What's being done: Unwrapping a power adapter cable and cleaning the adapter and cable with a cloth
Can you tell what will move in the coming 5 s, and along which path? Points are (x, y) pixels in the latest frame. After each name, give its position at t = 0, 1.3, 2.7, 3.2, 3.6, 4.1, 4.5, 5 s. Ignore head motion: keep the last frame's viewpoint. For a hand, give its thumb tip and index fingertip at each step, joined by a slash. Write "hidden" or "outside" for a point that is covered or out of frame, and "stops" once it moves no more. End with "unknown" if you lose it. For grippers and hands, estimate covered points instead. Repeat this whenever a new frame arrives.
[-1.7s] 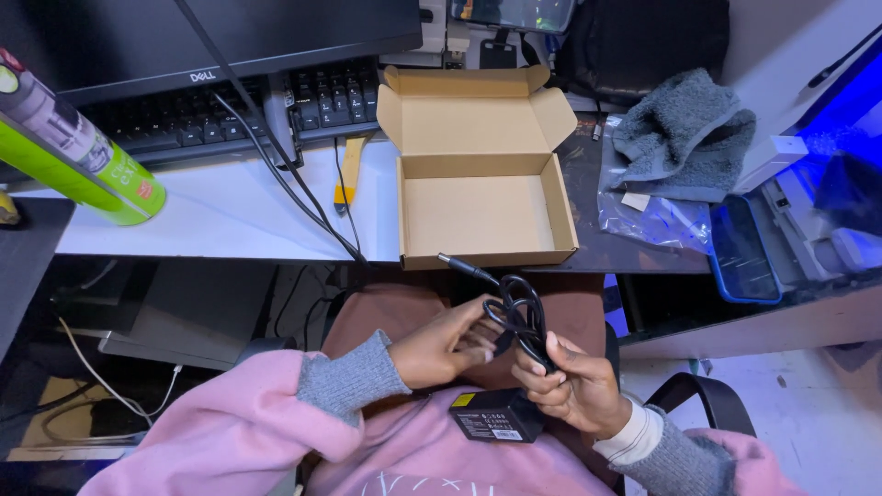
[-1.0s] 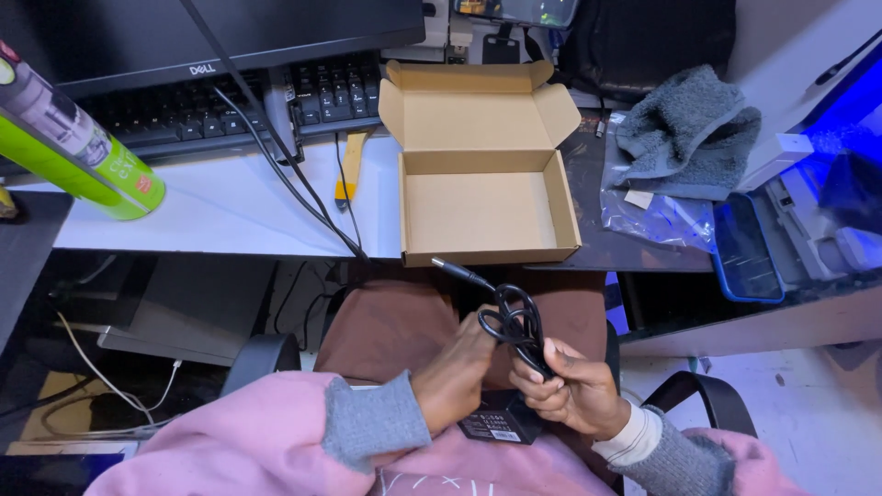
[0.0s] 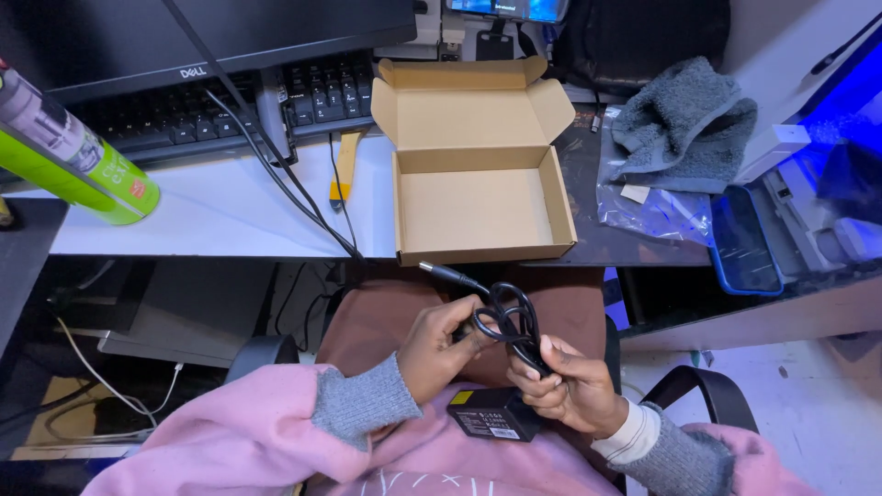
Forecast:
black power adapter with coiled cable: (517, 350) (509, 346) (517, 330) (515, 328) stops
black velcro cable strap: (464, 331) (471, 337) (491, 330) (479, 334) (488, 337) (480, 333) (466, 279) (453, 276)
left hand: (502, 326)/(481, 342) (505, 333)/(505, 335) (487, 347)/(501, 346) (463, 358)/(449, 372) (473, 357)/(477, 354) (492, 352)/(490, 336) (473, 316)/(459, 286) (461, 296)/(445, 244)
right hand: (541, 344)/(537, 378) (525, 335)/(519, 363) (534, 304)/(510, 300) (530, 305)/(506, 291) (524, 310)/(523, 328) (520, 316)/(519, 334) stops

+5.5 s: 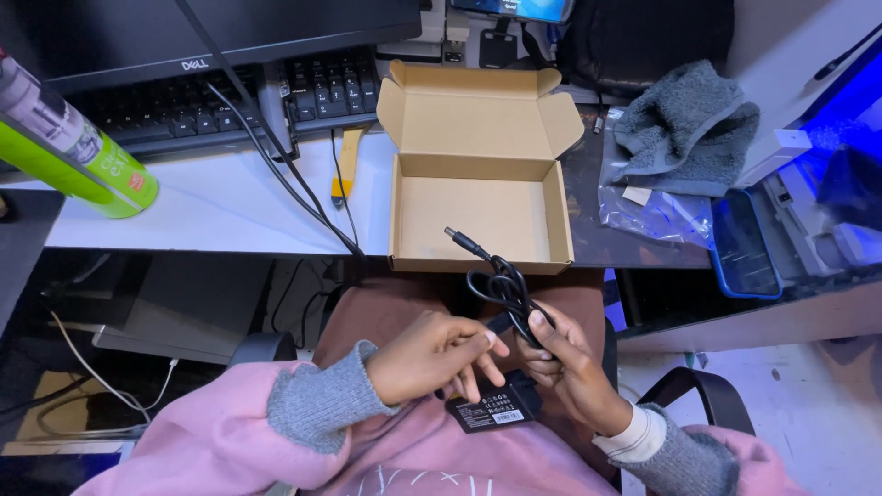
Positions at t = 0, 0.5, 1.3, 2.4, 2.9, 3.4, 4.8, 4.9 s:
black power adapter with coiled cable: (515, 331) (492, 373) (477, 403) (512, 352) (519, 349) (522, 347) (511, 346) (506, 360)
black velcro cable strap: (498, 327) (478, 329) (484, 331) (493, 337) (493, 343) (518, 353) (496, 360) (478, 330)
left hand: (492, 337)/(508, 360) (490, 331)/(474, 350) (481, 367)/(458, 370) (479, 356)/(488, 367) (497, 367)/(506, 378) (502, 351)/(491, 335) (478, 370)/(488, 392) (454, 337)/(464, 368)
right hand: (530, 318)/(526, 335) (510, 369)/(502, 359) (481, 400)/(484, 390) (536, 334)/(521, 357) (551, 320)/(522, 371) (550, 322)/(543, 364) (525, 324)/(534, 349) (506, 346)/(494, 355)

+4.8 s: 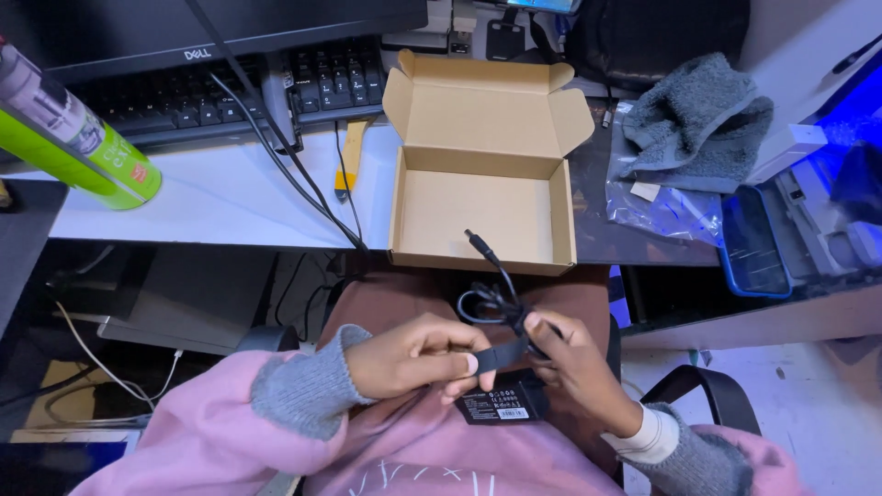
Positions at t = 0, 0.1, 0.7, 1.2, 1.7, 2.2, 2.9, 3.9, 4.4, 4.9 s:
black power adapter with coiled cable: (514, 342) (509, 356) (506, 387) (531, 348) (536, 347) (547, 324) (545, 325) (574, 310) (579, 305) (583, 303)
black velcro cable strap: (499, 355) (482, 325) (475, 313) (499, 331) (479, 325) (494, 292) (486, 272) (497, 290) (470, 289) (448, 302)
open brown cardboard box: (484, 167) (484, 167) (484, 167) (484, 167) (484, 167) (487, 154) (483, 149) stops
left hand: (481, 366)/(491, 388) (457, 332)/(467, 363) (479, 303)/(494, 326) (485, 342)/(515, 325) (486, 321)/(494, 332) (470, 294)/(505, 273) (492, 279)/(498, 255) (498, 288)/(511, 281) (507, 287)/(492, 312) (477, 287)/(481, 274)
right hand: (529, 320)/(538, 345) (509, 341)/(497, 350) (549, 391)/(535, 397) (580, 324)/(555, 372) (576, 323)/(552, 370) (588, 309)/(560, 351) (578, 307)/(552, 331) (612, 288)/(592, 329) (613, 280)/(593, 322) (621, 274)/(600, 319)

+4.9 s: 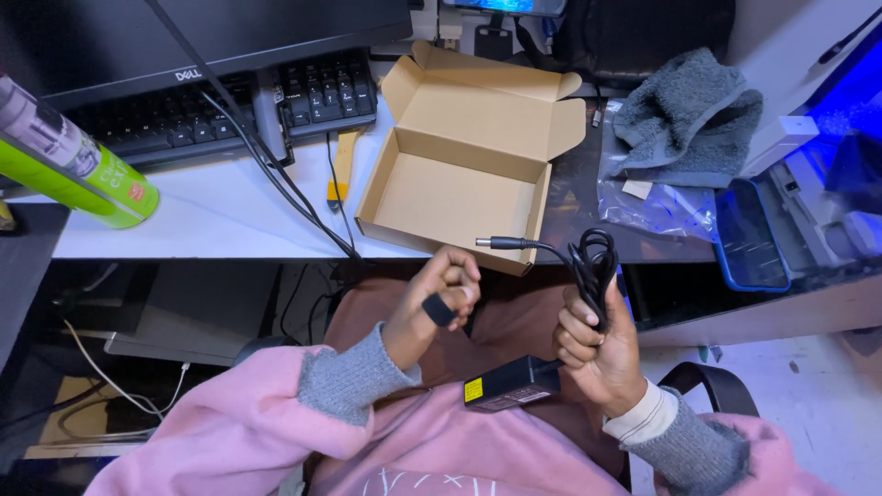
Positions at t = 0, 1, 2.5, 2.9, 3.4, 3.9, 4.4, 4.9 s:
black power adapter with coiled cable: (576, 306) (558, 314) (557, 366) (561, 354) (578, 329) (605, 348) (542, 363) (542, 347)
black velcro cable strap: (440, 310) (477, 355) (496, 329) (495, 319) (444, 323) (459, 319) (498, 334) (494, 335)
left hand: (469, 294)/(472, 281) (481, 313)/(470, 312) (535, 358)/(490, 341) (482, 333)/(501, 336) (439, 321)/(448, 316) (458, 325)/(484, 318) (496, 344)/(521, 324) (509, 344)/(521, 320)
right hand: (613, 275)/(593, 322) (548, 346)/(559, 339) (522, 349)/(534, 341) (525, 341)/(535, 341) (538, 334)/(546, 323) (563, 351)/(566, 358) (504, 354)/(534, 357) (512, 344)/(518, 331)

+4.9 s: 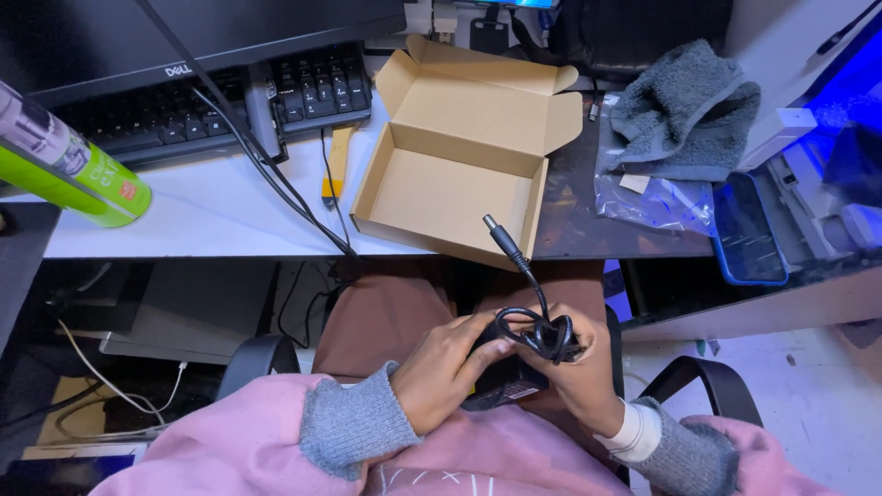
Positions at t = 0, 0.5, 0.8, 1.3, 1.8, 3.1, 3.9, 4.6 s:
black power adapter with coiled cable: (540, 344) (568, 316) (575, 299) (560, 305) (548, 324) (548, 334) (553, 340) (552, 332)
black velcro cable strap: (492, 332) (494, 323) (495, 302) (490, 312) (487, 322) (446, 294) (445, 297) (442, 287)
left hand: (507, 341)/(519, 317) (505, 339)/(494, 330) (460, 286)/(432, 331) (443, 274)/(418, 282) (497, 329)/(496, 310) (465, 294)/(447, 296) (468, 291)/(453, 296) (463, 284)/(453, 284)
right hand: (510, 341)/(517, 329) (528, 313)/(525, 297) (539, 308)/(543, 312) (523, 313)/(534, 305) (511, 332)/(526, 319) (523, 329)/(529, 352) (530, 323)/(528, 346) (532, 333)/(514, 331)

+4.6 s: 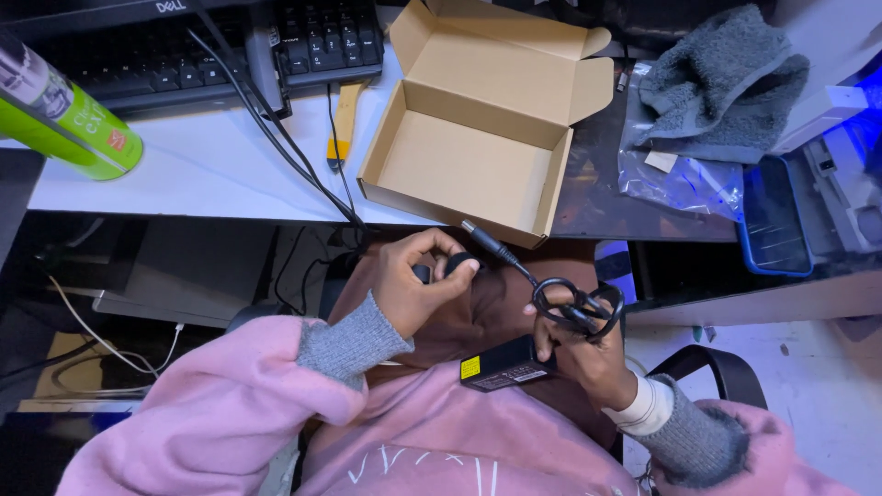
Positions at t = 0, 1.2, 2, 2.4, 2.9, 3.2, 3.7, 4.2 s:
black power adapter with coiled cable: (568, 317) (549, 313) (552, 302) (544, 304) (515, 318) (497, 354) (492, 360) (521, 320)
black velcro cable strap: (453, 265) (445, 226) (456, 228) (454, 231) (452, 245) (454, 249) (474, 271) (495, 268)
left hand: (475, 263)/(465, 261) (454, 233)/(444, 217) (457, 232)/(449, 226) (461, 240)/(449, 225) (469, 251)/(451, 236) (472, 256)/(454, 241) (476, 276)/(474, 252) (488, 265)/(491, 237)
right hand: (546, 317)/(527, 314) (536, 319)/(522, 314) (543, 305)/(527, 305) (537, 313)/(522, 279) (513, 320)/(499, 309) (524, 344)/(497, 317) (510, 383)/(503, 310) (529, 324)/(519, 296)

